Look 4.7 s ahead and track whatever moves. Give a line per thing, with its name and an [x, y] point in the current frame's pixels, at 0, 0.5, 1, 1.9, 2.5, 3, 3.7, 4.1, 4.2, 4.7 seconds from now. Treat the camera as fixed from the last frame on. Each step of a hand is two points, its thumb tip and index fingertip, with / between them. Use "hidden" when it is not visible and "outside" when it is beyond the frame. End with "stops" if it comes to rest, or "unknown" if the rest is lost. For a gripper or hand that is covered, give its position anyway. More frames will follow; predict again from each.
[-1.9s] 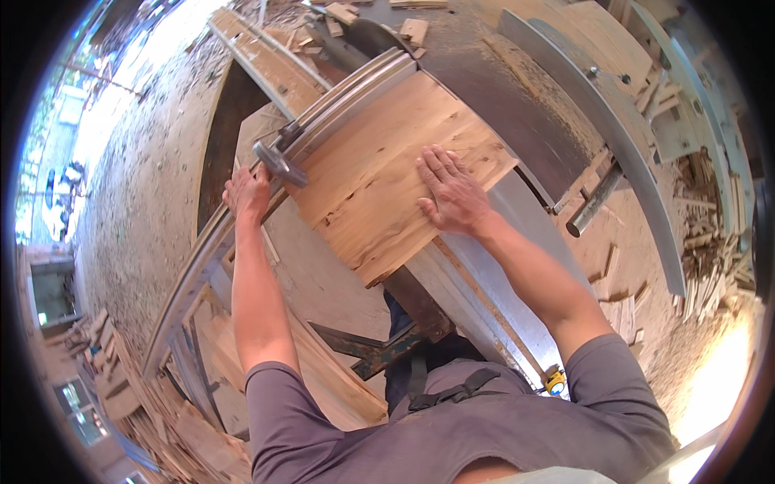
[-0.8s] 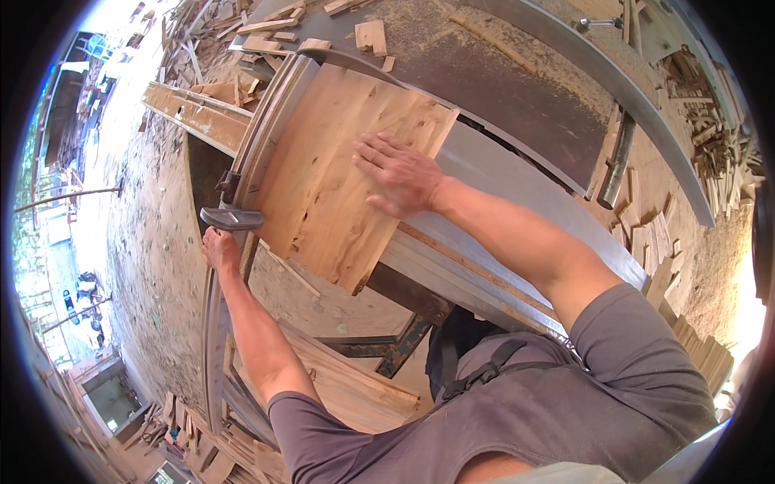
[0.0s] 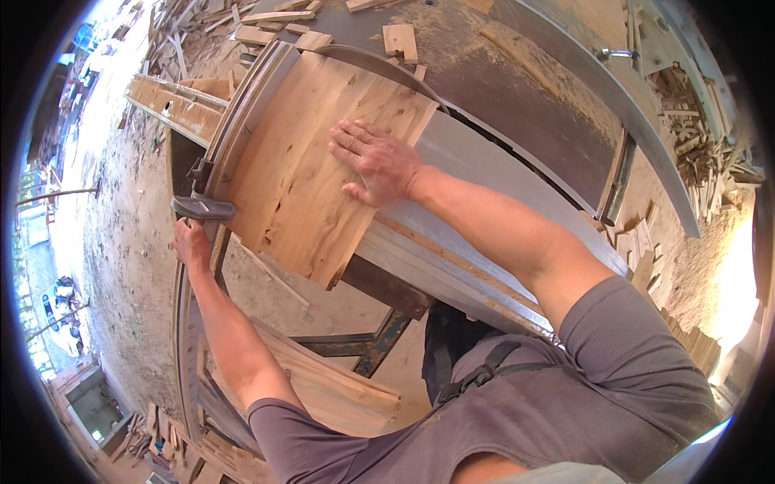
wooden panel with dark streaks: [321, 163] [315, 168] [313, 179] [360, 217] [274, 309] [228, 467] outside stops
wooden panel with a round knot: [327, 387] [327, 387] [327, 387] [327, 387] [327, 387] [327, 387] [306, 387] [310, 383] [302, 404] [311, 395]
sliding saw table with metal fence: [406, 248] [417, 245] [413, 259] [451, 268] stops
left hand: [193, 216]/[183, 219] [198, 206]/[190, 216] [215, 202]/[195, 208] [323, 300]/[330, 289] [334, 416]/[305, 372] [272, 483]/[261, 475] [316, 465]/[306, 451] [330, 461]/[308, 455] [335, 459]/[308, 456] [330, 453]/[313, 446]
right hand: [347, 185]/[334, 142] [352, 180]/[336, 138] [359, 175]/[342, 138] [414, 212]/[402, 197] [447, 191]/[422, 170] [286, 461]/[276, 453] [347, 400]/[337, 376] [369, 384]/[371, 367] [370, 385]/[373, 369] [376, 375]/[370, 356]

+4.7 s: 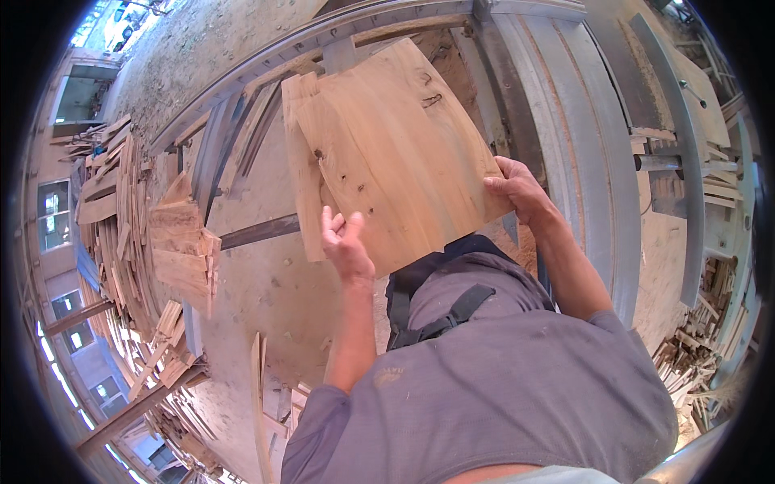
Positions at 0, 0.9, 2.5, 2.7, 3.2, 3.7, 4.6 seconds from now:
wooden panel with a round knot: [394, 157] [503, 89] [525, 142] [526, 141] [533, 121] [533, 115] [524, 71]
sliding saw table with metal fence: [569, 157] [569, 157] [569, 157] [569, 157] [569, 157] [569, 157] [603, 122]
left hand: [355, 216]/[327, 207] [407, 42]/[462, 36] [493, 175]/[480, 170] [489, 175]/[476, 171] [494, 145]/[491, 155] [495, 37]/[458, 14] outside
right hand: [481, 180]/[477, 170] [650, 175]/[650, 164] [529, 224]/[519, 198] [521, 215]/[516, 190] [537, 182]/[552, 147] [550, 172]/[561, 133] [546, 119]/[559, 85]

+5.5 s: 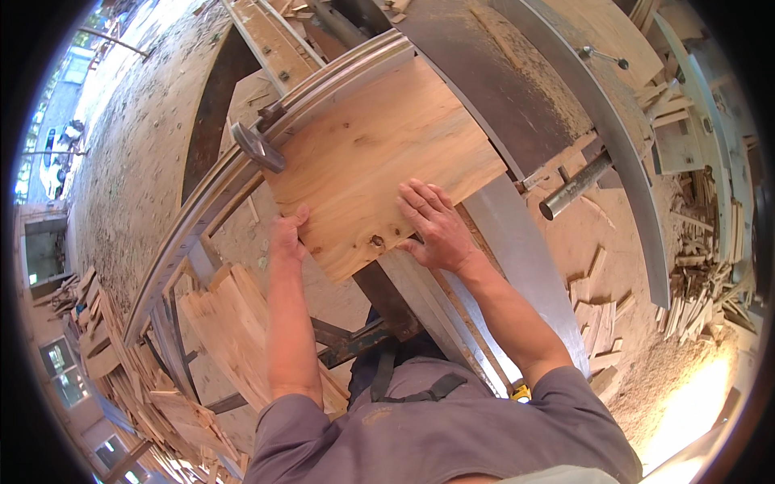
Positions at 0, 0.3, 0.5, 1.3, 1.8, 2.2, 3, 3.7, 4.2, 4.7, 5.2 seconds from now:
wooden panel with a round knot: [378, 163] [382, 161] [385, 163] [382, 159] [382, 160] [382, 161] [374, 161] [370, 183] [376, 168] stops
sliding saw table with metal fence: [442, 290] [442, 290] [442, 290] [442, 290] [432, 285] [423, 285] [421, 293] [399, 297] [409, 279] [416, 272] [418, 264]
left hand: [306, 206]/[302, 195] [304, 204]/[301, 196] [303, 200]/[300, 192] [242, 175]/[217, 157] [249, 170]/[223, 139] [253, 164]/[221, 139] [248, 165]/[215, 138] [256, 156]/[220, 129] [267, 162]/[236, 132] [276, 162]/[245, 133] [280, 164]/[248, 135]
right hand: [403, 246]/[401, 201] [404, 244]/[401, 200] [405, 243]/[402, 199] [396, 190]/[405, 155] [392, 194]/[403, 156] [396, 194]/[405, 157] [398, 188]/[405, 153] [412, 178]/[416, 156] [416, 183]/[419, 159] stops

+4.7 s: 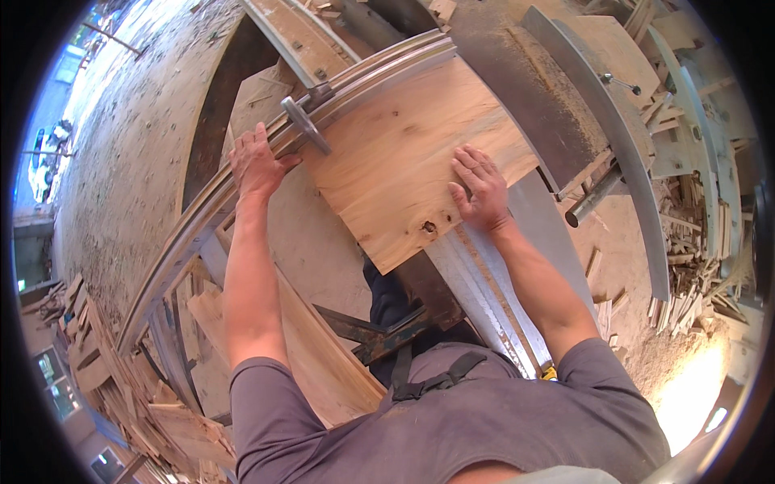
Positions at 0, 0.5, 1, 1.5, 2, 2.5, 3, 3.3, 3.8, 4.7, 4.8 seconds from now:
wooden panel with a round knot: [414, 160] [415, 162] [425, 155] [430, 156] [431, 159] [427, 160] [418, 159] [414, 164] [421, 174] [462, 295] [435, 334]
sliding saw table with metal fence: [470, 272] [472, 264] [483, 266] [485, 272] [483, 275] [479, 277] [476, 296] [463, 305] [474, 315] stops
left hand: [295, 158]/[261, 123] [299, 160]/[265, 126] [286, 161]/[257, 122] [283, 160]/[248, 121] [274, 155]/[239, 117] [274, 149]/[238, 111] [275, 151]/[250, 113] [285, 146]/[258, 110] [376, 228]/[371, 219] [312, 312]/[338, 294] [285, 335]/[313, 318]
right hand: [455, 183]/[457, 162] [458, 182]/[459, 163] [443, 182]/[451, 144] [443, 180]/[451, 143] [443, 179]/[451, 142] [443, 174]/[453, 136] [451, 171]/[458, 135] [454, 175]/[459, 139] [470, 241]/[480, 210] [502, 329]/[495, 283] [508, 344]/[496, 292]

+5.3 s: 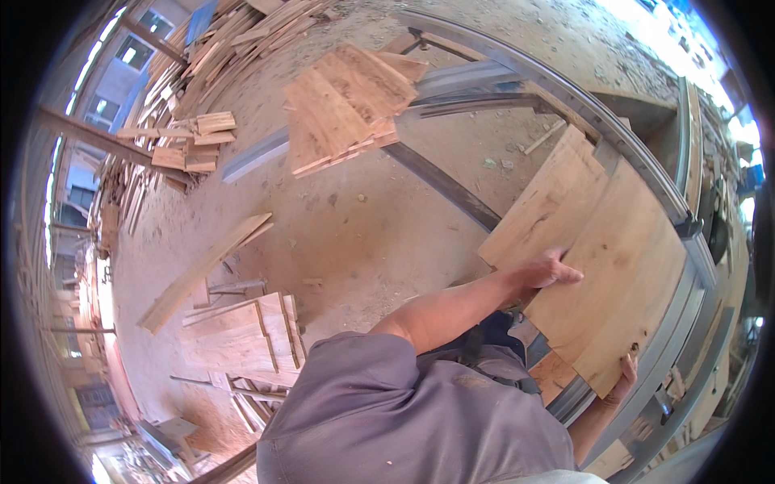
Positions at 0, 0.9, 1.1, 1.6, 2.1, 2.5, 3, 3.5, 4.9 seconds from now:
wooden panel with a round knot: [612, 278] [413, 119] [363, 95] [351, 100] stops
wooden panel with jagged ends: [545, 206] [545, 206] [545, 206] [545, 206] [545, 206] [559, 243] [546, 234] [549, 244] [654, 317]
left hand: [580, 278]/[585, 258] [375, 153]/[382, 141] [332, 122]/[326, 119] [358, 162]/[328, 145] [350, 159]/[339, 155] [429, 191]/[414, 161] [507, 233]/[490, 208] [504, 230]/[488, 207] [629, 268]/[624, 234]
right hand: [626, 357]/[628, 330] [579, 280]/[573, 268] [554, 273]/[550, 261] [567, 316]/[572, 309] [558, 338]/[564, 336] [559, 338]/[559, 335] [552, 332]/[556, 328] [560, 329]/[557, 334] [628, 365]/[633, 350]

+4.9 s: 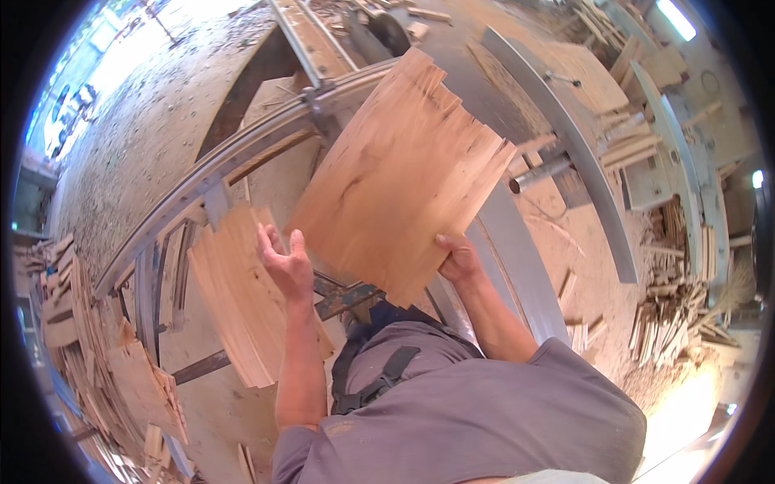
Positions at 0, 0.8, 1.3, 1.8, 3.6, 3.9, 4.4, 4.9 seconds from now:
wooden panel with jagged ends: [400, 175] [406, 164] [398, 158] [392, 152] [383, 138] [382, 117] [369, 99] [355, 84]
sliding saw table with metal fence: [490, 236] [490, 236] [437, 240] [427, 248] [412, 217] [407, 198] [385, 183] [378, 160]
left hand: [295, 232]/[260, 224] [314, 186]/[290, 184] [307, 102]/[299, 119] [333, 172]/[331, 176] [318, 156]/[320, 160] [278, 121]/[272, 127] [269, 83]/[263, 85] [270, 72]/[264, 74]
right hand: [436, 239]/[428, 218] [454, 224]/[452, 202] [430, 214]/[424, 182] [422, 204]/[419, 173] [399, 185]/[400, 144] [392, 169]/[395, 131] [379, 139]/[381, 106] [368, 122]/[369, 90]

